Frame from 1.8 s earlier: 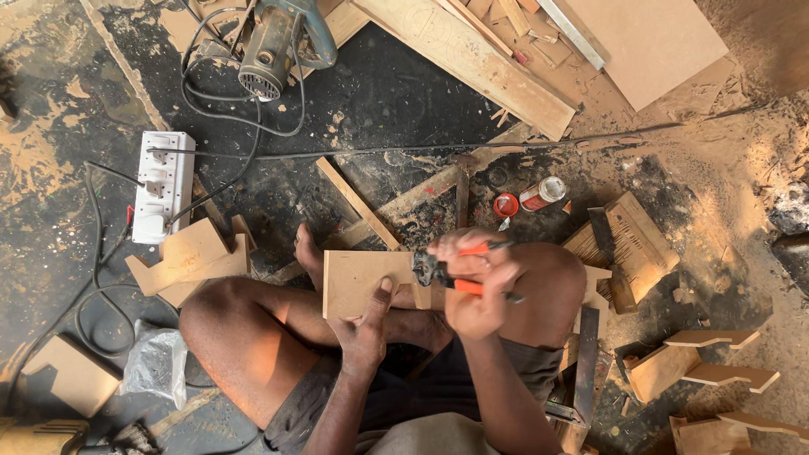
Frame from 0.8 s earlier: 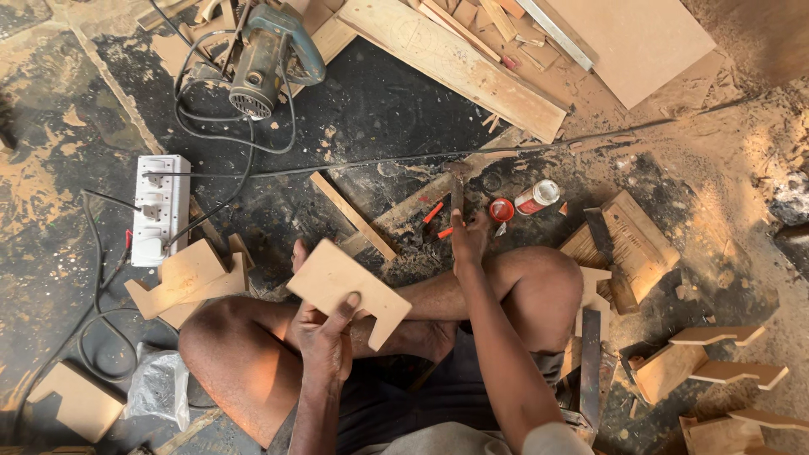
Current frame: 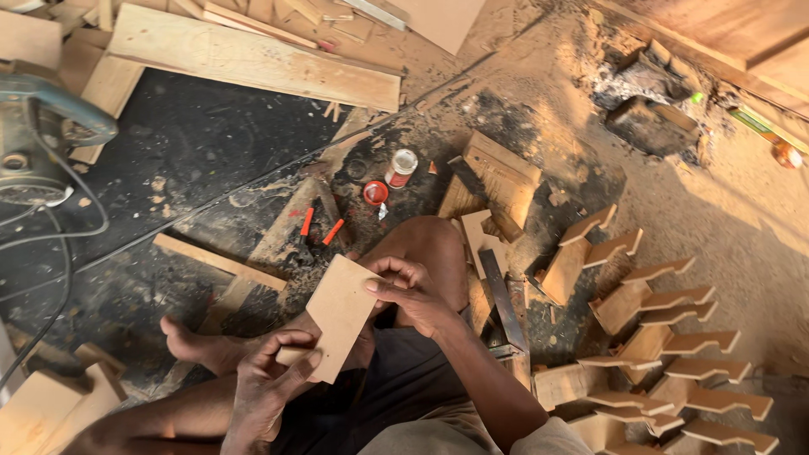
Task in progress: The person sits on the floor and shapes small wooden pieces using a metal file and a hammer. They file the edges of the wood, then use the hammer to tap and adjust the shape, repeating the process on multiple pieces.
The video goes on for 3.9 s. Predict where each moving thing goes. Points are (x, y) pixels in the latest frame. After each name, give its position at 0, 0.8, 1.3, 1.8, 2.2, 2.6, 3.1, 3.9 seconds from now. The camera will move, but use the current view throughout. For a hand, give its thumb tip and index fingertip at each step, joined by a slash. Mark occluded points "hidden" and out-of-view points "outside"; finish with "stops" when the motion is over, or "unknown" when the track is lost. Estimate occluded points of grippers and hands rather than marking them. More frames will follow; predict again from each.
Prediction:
notched MDF piece with nail holes: (339, 313) (508, 232) (478, 217) (489, 182) (516, 182) (508, 179) (503, 181) (497, 180)
left hand: (315, 357)/(310, 338) (286, 346)/(284, 330) (278, 357)/(278, 343) (270, 363)/(270, 353) (264, 361)/(268, 346) (249, 354)/(268, 342) (260, 360)/(266, 352) (302, 337)/(293, 324)
right hand: (370, 287)/(366, 278) (520, 261)/(520, 259) (493, 240)/(494, 237) (501, 205)/(503, 207) (522, 200)/(522, 200) (514, 195)/(528, 201) (509, 199)/(522, 205) (456, 185)/(460, 179)

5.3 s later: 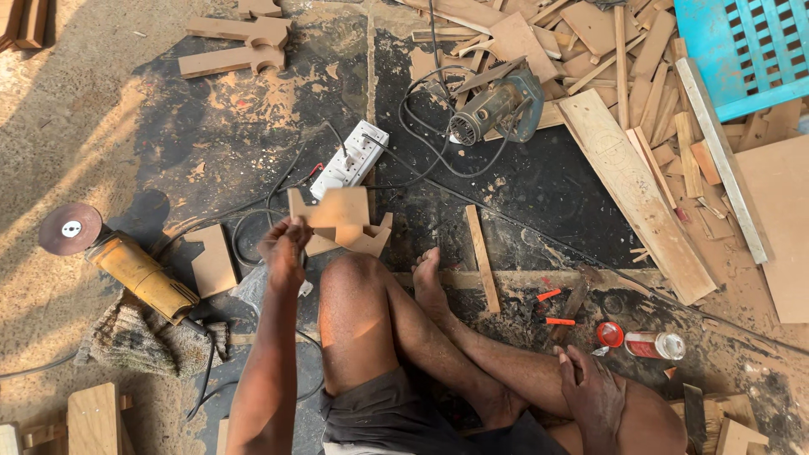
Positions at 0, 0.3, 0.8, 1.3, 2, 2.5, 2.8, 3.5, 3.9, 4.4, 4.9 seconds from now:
notched MDF piece with printed marking: (331, 209) (370, 189) (487, 318) (490, 341) (471, 363) (469, 362) (483, 369) (461, 354) (436, 356) (429, 356) (414, 359)
plain notched MDF piece: hidden hidden hidden (509, 336) (477, 365) (473, 365) (475, 367) (480, 371) (452, 361) (459, 354) (437, 350)
metal try square: outside outside outside outside outside outside outside outside outside outside (553, 444)
left hand: (299, 215)/(300, 214) (325, 231)/(321, 218) (438, 342)/(452, 310) (490, 382)/(484, 309) (476, 388)/(475, 343) (468, 369)/(474, 345) (469, 357)/(493, 355) (474, 361)/(468, 325) (440, 345)/(466, 339) (424, 349)/(438, 334) (424, 382)/(426, 319)
right hand: (563, 358)/(572, 350) (551, 342)/(556, 331) (525, 319)/(518, 308) (502, 369)/(515, 340) outside outside outside outside outside outside outside

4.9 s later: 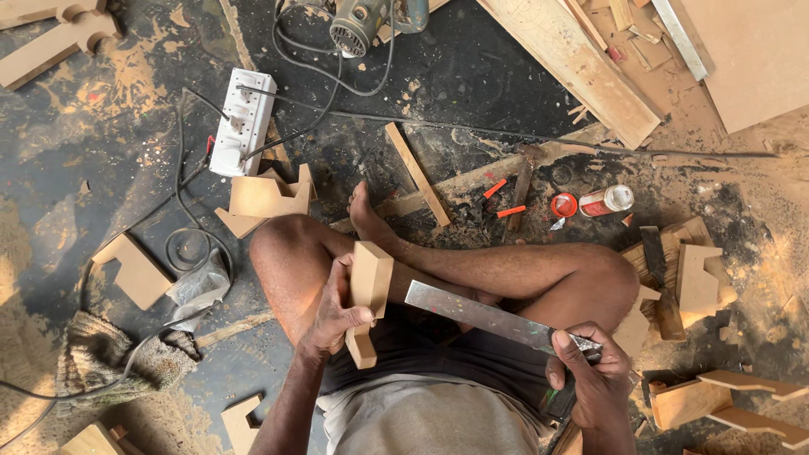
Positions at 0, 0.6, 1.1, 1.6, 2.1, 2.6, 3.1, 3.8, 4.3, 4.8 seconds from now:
notched MDF piece with printed marking: (363, 297) (367, 298) (372, 294) (375, 293) (374, 294) (373, 293) (372, 294) (375, 299) (382, 298) (390, 309)
plain notched MDF piece: (383, 281) (383, 279) (389, 282) (391, 282) (391, 282) (389, 283) (389, 285) (391, 291) (396, 291) (405, 302)
metal try square: (508, 326) (502, 328) (497, 339) (496, 341) (497, 345) (495, 348) (493, 352) (494, 373) stops
left hand: (375, 315)/(367, 254) (392, 320)/(374, 254) (398, 330)/(373, 257) (400, 331)/(373, 257) (399, 331)/(369, 259) (398, 332)/(368, 260) (395, 331)/(367, 261) (396, 324)/(364, 266) (396, 324)/(366, 267) (402, 335)/(383, 277)
right hand: (561, 335)/(559, 344) (558, 338)/(555, 350) (557, 349)/(558, 361) (555, 351)/(555, 364) (557, 357)/(559, 365) (555, 365)/(558, 369) (553, 370)/(558, 372) (548, 402)/(557, 409) (546, 406)/(557, 413) (537, 397)/(544, 401)

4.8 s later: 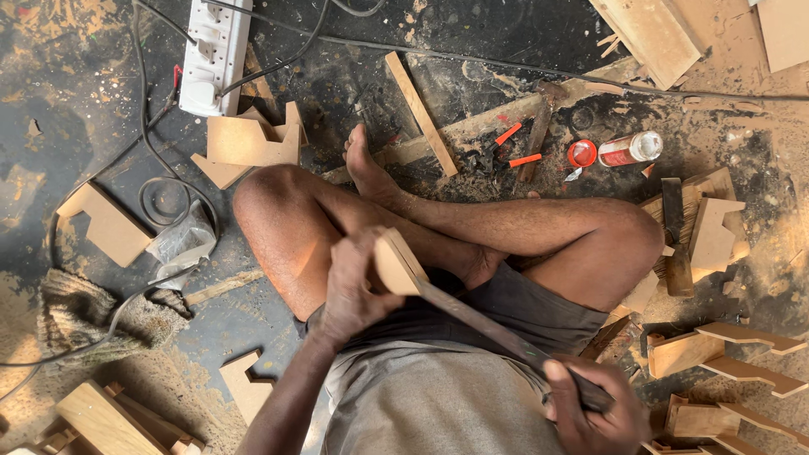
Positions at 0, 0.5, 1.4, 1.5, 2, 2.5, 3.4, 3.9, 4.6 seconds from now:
notched MDF piece with printed marking: (393, 265) (401, 266) (338, 108) (337, 106) (353, 108) (346, 104) stops
plain notched MDF piece: (408, 257) (427, 252) (410, 256) (410, 256) (410, 256) (421, 254) (422, 119) (417, 120) (424, 117)
metal try square: (506, 339) (491, 326) (689, 317) (680, 321) (629, 323) (615, 313) (635, 293) hidden hidden
wooden-handled hammer: (538, 131) (538, 131) (538, 131) (538, 131) (538, 131) (538, 131) (537, 135) (557, 124) (482, 126)
left hand: (406, 293)/(386, 232) (406, 299)/(399, 226) (354, 141)/(364, 75) (352, 138)/(362, 73) (399, 171)/(384, 116) (405, 270)/(414, 227) (423, 150)/(418, 89) (420, 150)/(415, 91) (434, 146)/(419, 90)
right hand: (551, 361)/(557, 365) (530, 349)/(542, 349) (690, 367)/(681, 345) (673, 367)/(661, 344) (623, 349)/(615, 345) (604, 339)/(601, 352) (513, 183)/(544, 166) (539, 159)/(544, 161) (493, 157)/(503, 137)

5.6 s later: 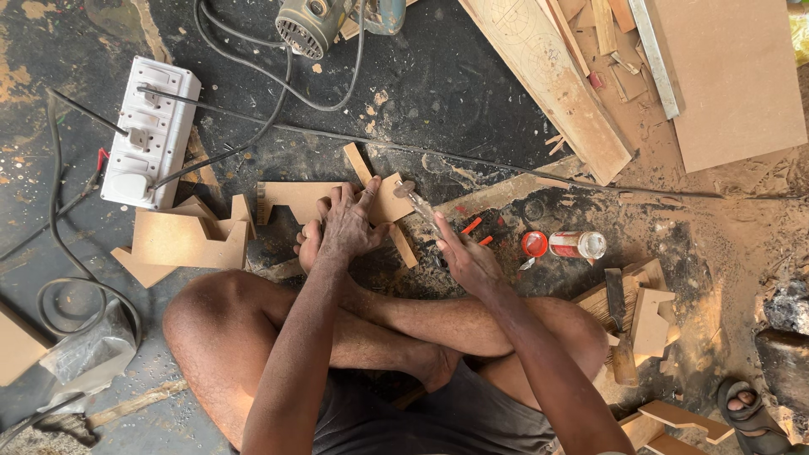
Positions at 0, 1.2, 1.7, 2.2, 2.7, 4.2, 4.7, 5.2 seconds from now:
plain notched MDF piece: (378, 203) (377, 199) (360, 182) (364, 190) (367, 194) (366, 193) (371, 203) (373, 207)
wooden-handled hammer: (427, 212) (450, 206) (449, 206) (443, 208) (429, 212) (413, 211) (425, 211) (410, 217)
left hand: (391, 230)/(378, 176) (387, 223)/(359, 182) (361, 194)/(354, 188) (352, 217)/(365, 167) (362, 221)/(370, 178) (361, 219)/(370, 178) (365, 232)/(368, 190) (369, 239)/(370, 195)
right hand: (443, 246)/(443, 216) (455, 237)/(467, 205) (453, 235)/(464, 204) (448, 239)/(459, 207) (439, 244)/(443, 213) (429, 244)/(432, 214) (436, 244)/(443, 212) (434, 250)/(430, 223)

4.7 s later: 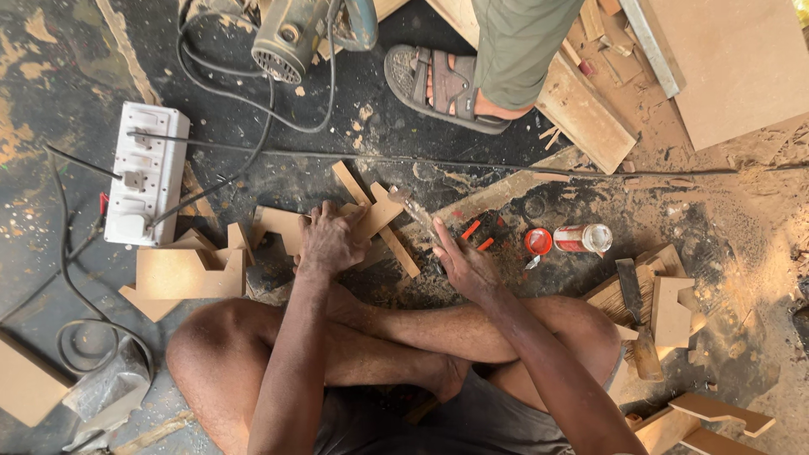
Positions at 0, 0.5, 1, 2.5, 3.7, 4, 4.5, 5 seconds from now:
right hand: (437, 251)/(441, 218) (437, 257)/(429, 230) (444, 253)/(431, 231) (441, 254)/(440, 222) (443, 247)/(440, 222) (439, 254)/(441, 223) (441, 251)/(443, 218) (434, 253)/(435, 221)

